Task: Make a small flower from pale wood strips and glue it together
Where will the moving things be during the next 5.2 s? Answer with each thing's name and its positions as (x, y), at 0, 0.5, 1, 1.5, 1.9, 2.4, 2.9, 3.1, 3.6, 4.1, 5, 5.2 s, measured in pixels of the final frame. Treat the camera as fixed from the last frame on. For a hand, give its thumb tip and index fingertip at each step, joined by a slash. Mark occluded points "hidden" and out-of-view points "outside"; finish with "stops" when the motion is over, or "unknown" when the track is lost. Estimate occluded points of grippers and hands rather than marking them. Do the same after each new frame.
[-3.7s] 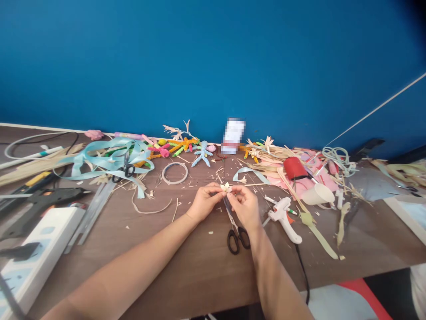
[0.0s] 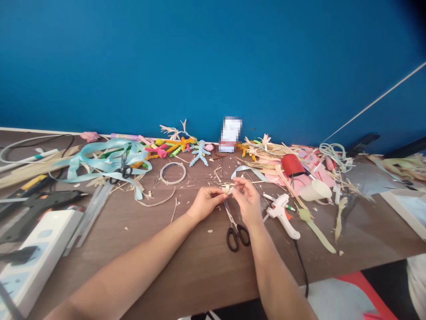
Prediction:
small pale wood-strip flower: (228, 189) (234, 207) (235, 211) (228, 192) (224, 187) stops
white hot glue gun with glue stick: (280, 212) (280, 212) (280, 212) (288, 212) (281, 210) (269, 220) (242, 213) stops
left hand: (228, 196)/(229, 197) (234, 210)/(235, 211) (235, 215)/(235, 215) (231, 200)/(230, 202) (227, 194)/(226, 195) stops
right hand: (233, 189)/(233, 180) (229, 200)/(230, 205) (227, 203)/(232, 210) (275, 211)/(281, 199) (280, 220)/(285, 211) (265, 231)/(264, 225) (240, 220)/(239, 222) (240, 219)/(239, 220) (240, 219)/(244, 231) (241, 219)/(245, 232) (240, 219)/(244, 230) (241, 219)/(245, 233)

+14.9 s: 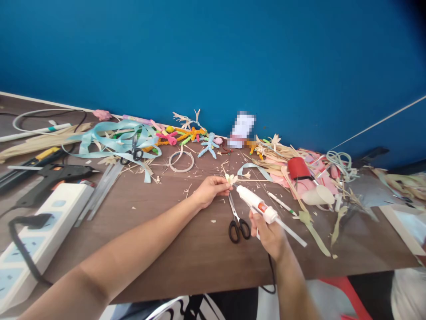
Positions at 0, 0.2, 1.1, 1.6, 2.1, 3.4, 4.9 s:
white hot glue gun with glue stick: (257, 205) (254, 204) (254, 202) (252, 203) (255, 205) (253, 205) (277, 210)
right hand: (253, 214)/(250, 219) (250, 213)/(248, 220) (250, 210)/(250, 220) (248, 210)/(248, 220) (250, 213)/(249, 221) (247, 214)/(250, 224) (296, 208)/(271, 216)

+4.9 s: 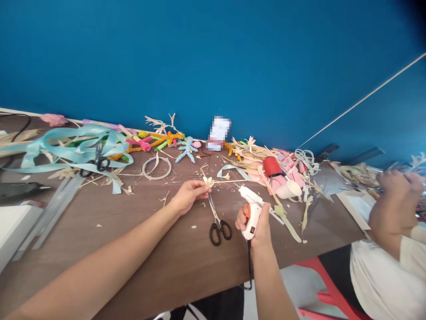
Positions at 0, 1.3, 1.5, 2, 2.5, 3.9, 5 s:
small pale wood-strip flower: (208, 182) (208, 182) (212, 188) (222, 205) (225, 210) (223, 212) (216, 193)
white hot glue gun with glue stick: (253, 207) (245, 205) (248, 199) (229, 188) (220, 191) (216, 191) (241, 184)
left hand: (211, 188)/(210, 189) (211, 188)/(210, 189) (216, 196)/(218, 195) (225, 209)/(225, 213) (224, 212)/(227, 214) (222, 213)/(225, 212) (218, 201)/(222, 198)
right hand: (269, 203)/(247, 213) (252, 208)/(238, 215) (253, 204)/(239, 200) (232, 200)/(232, 193) (247, 199)/(248, 187) (238, 199)/(235, 201) (244, 187)/(233, 185)

